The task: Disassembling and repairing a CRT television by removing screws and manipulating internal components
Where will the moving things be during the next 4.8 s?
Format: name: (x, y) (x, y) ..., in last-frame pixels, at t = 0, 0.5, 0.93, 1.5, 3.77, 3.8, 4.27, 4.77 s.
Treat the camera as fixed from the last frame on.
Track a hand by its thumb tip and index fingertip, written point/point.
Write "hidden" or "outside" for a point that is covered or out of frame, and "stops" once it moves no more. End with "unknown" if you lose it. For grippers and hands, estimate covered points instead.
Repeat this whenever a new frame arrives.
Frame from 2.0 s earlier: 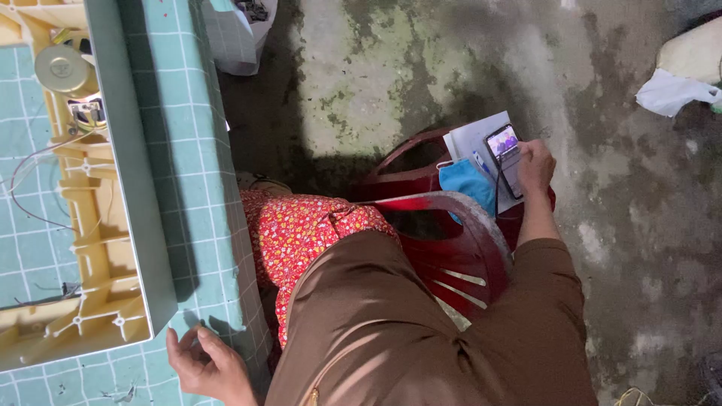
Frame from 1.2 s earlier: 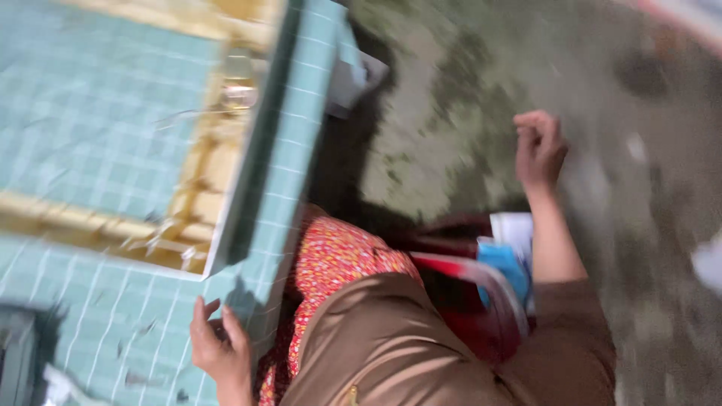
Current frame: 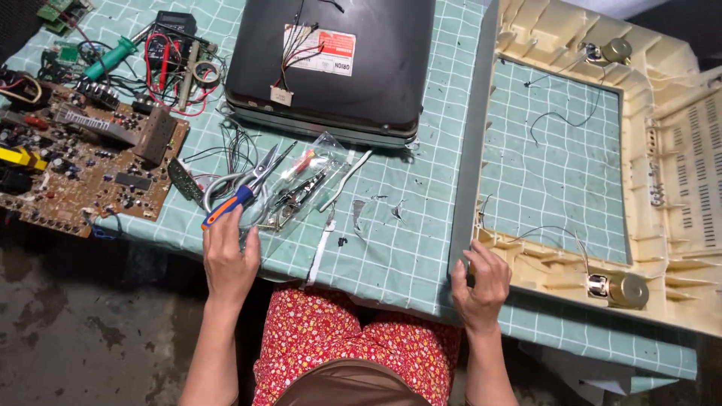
clear plastic bag of small parts: (297, 192) (297, 192) (297, 192) (286, 204) outside outside outside outside
left hand: (252, 227)/(241, 208) (266, 222)/(248, 195) (268, 223)/(261, 205) (252, 235)/(245, 224) outside outside outside (19, 145)/(5, 130)
right hand: (459, 259)/(464, 253) (470, 249)/(467, 246) stops

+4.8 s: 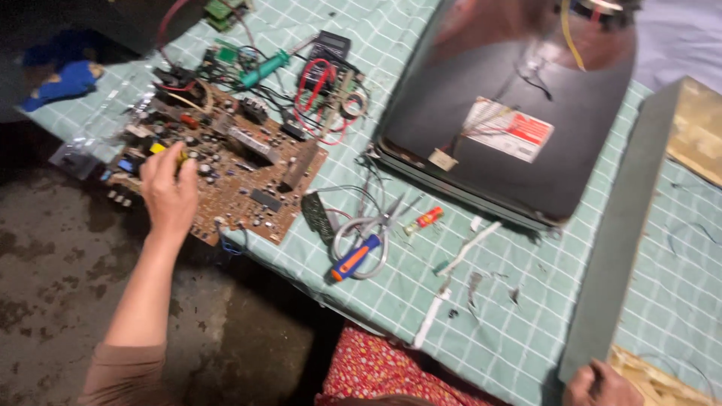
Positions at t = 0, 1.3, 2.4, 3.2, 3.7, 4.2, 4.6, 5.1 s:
bunch of grey scissors and small wired board: (364, 235) (368, 246) (298, 106) (283, 78) (295, 86) (286, 105) stops
blue and orange screwdriver: (359, 255) (338, 278) (304, 165) (294, 120) (305, 112) (311, 120) stops
red lighter: (423, 220) (423, 220) (423, 220) (423, 220) (423, 220) (427, 222) (462, 246) (412, 272)
white and green toothbrush: (467, 248) (467, 248) (467, 248) (467, 248) (467, 248) (467, 248) (475, 250) (444, 250)
left hand: (189, 162)/(180, 145) (376, 269)/(364, 223) (318, 135)/(305, 123) (306, 93)/(290, 86) (322, 104)/(301, 74) (425, 233)/(422, 220) (460, 253)/(453, 250) (418, 279)/(417, 274)
right hand: (587, 371)/(586, 359) (597, 385)/(594, 383) (604, 386)/(596, 381) (604, 376)/(596, 373) (607, 383)/(594, 377) (596, 385)/(592, 383) (598, 388)/(595, 386) (605, 385)/(601, 384)

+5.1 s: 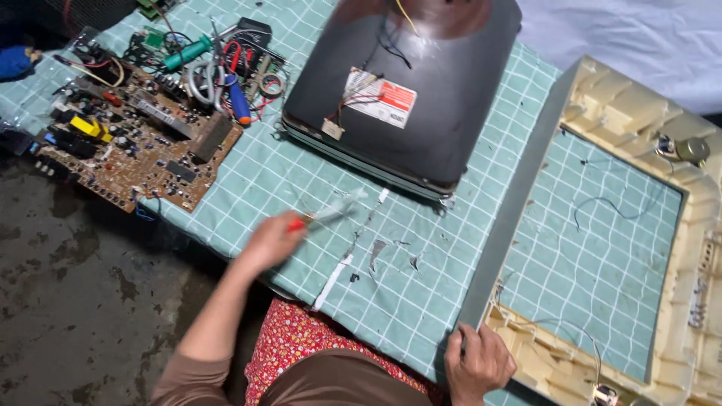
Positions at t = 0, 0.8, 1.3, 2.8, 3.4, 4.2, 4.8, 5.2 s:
red lighter: (298, 224) (275, 92) (273, 104) (281, 104) stops
white and green toothbrush: (336, 208) (282, 71) (282, 78) (283, 86) stops
left hand: (304, 232)/(308, 229) (271, 100)/(260, 72) (276, 110)/(273, 128) (278, 147)/(285, 159) (277, 148)/(285, 160) (277, 146)/(284, 160) (282, 146)/(291, 155) (278, 152)/(286, 163)
right hand: (468, 326)/(463, 325) (468, 322)/(462, 320) (482, 285)/(481, 280) (469, 186)/(462, 198) (467, 192)/(465, 203) (468, 190)/(457, 207) (468, 199)/(462, 207) (469, 196)/(463, 205)

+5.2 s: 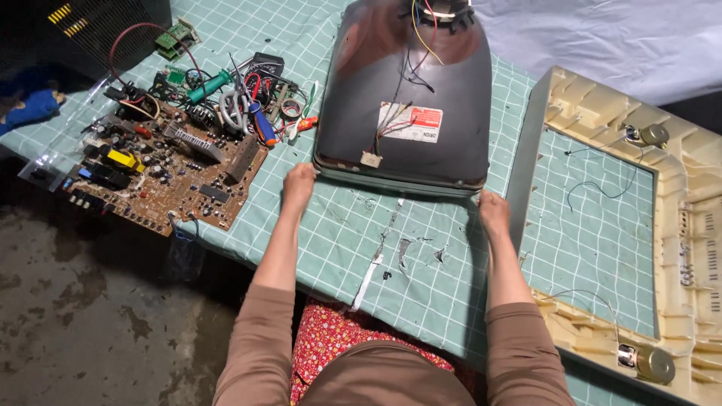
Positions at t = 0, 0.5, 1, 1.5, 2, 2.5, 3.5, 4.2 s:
black CRT picture tube: (406, 92) (409, 96) (412, 89) (412, 78) (407, 85) (402, 86) (410, 94) (422, 107)
left hand: (308, 167)/(314, 176) (314, 179)/(319, 190) (316, 176)/(321, 192) (314, 177)/(319, 192) (312, 179)/(318, 192) (310, 173)/(316, 185) (317, 179)/(318, 191) (309, 154)/(314, 164)
right hand: (484, 191)/(478, 201) (491, 191)/(493, 201) (507, 33)/(496, 39) outside outside outside outside outside

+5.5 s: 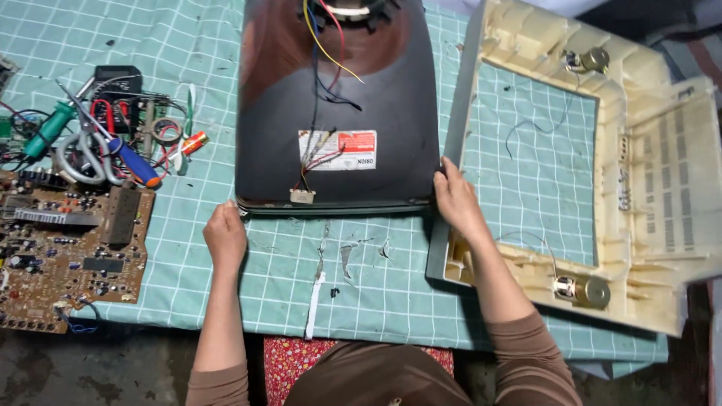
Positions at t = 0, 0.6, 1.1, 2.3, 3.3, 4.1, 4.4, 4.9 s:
black CRT picture tube: (336, 99) (328, 103) (335, 102) (351, 114) (343, 100) (325, 99) stops
left hand: (228, 203)/(235, 214) (203, 175)/(207, 190) (221, 194)/(226, 209) (226, 196)/(230, 210) (223, 197)/(232, 212) (225, 201)/(240, 214) (240, 215)/(255, 228) (256, 233)/(271, 244)
right hand: (437, 173)/(442, 157) (405, 201)/(425, 186) (435, 204)/(432, 199) (458, 294)/(488, 283) (541, 270)/(532, 241) outside outside outside

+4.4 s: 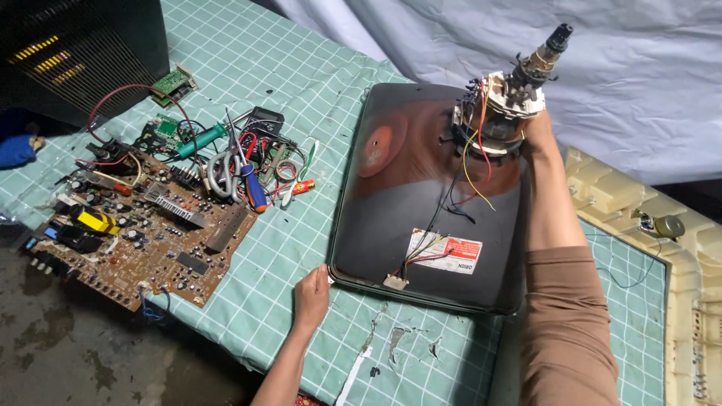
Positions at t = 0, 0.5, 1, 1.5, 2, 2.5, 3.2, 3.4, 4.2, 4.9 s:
blue and orange screwdriver: (253, 186) (253, 186) (253, 186) (253, 186) (253, 186) (245, 181) (247, 174) (238, 176) (379, 300) (493, 402)
black CRT picture tube: (434, 197) (436, 200) (434, 210) (432, 211) (440, 227) (446, 233) stops
thin loose black wire: hidden hidden hidden hidden hidden hidden hidden hidden (262, 335) (253, 294)
left hand: (322, 267)/(328, 283) (329, 289)/(335, 304) (308, 261)/(307, 284) (307, 247)/(308, 262) (307, 253)/(302, 266) (276, 212)/(257, 199) (270, 199)/(259, 189) (250, 197)/(242, 186) (343, 328)/(360, 308) (283, 320)/(280, 313)
right hand: (499, 111)/(498, 98) (514, 108)/(511, 96) (530, 118)/(524, 103) (523, 122)/(519, 108) (597, 216)/(563, 211) outside/(662, 402) outside outside (443, 374)/(431, 348) (512, 393)/(503, 391)

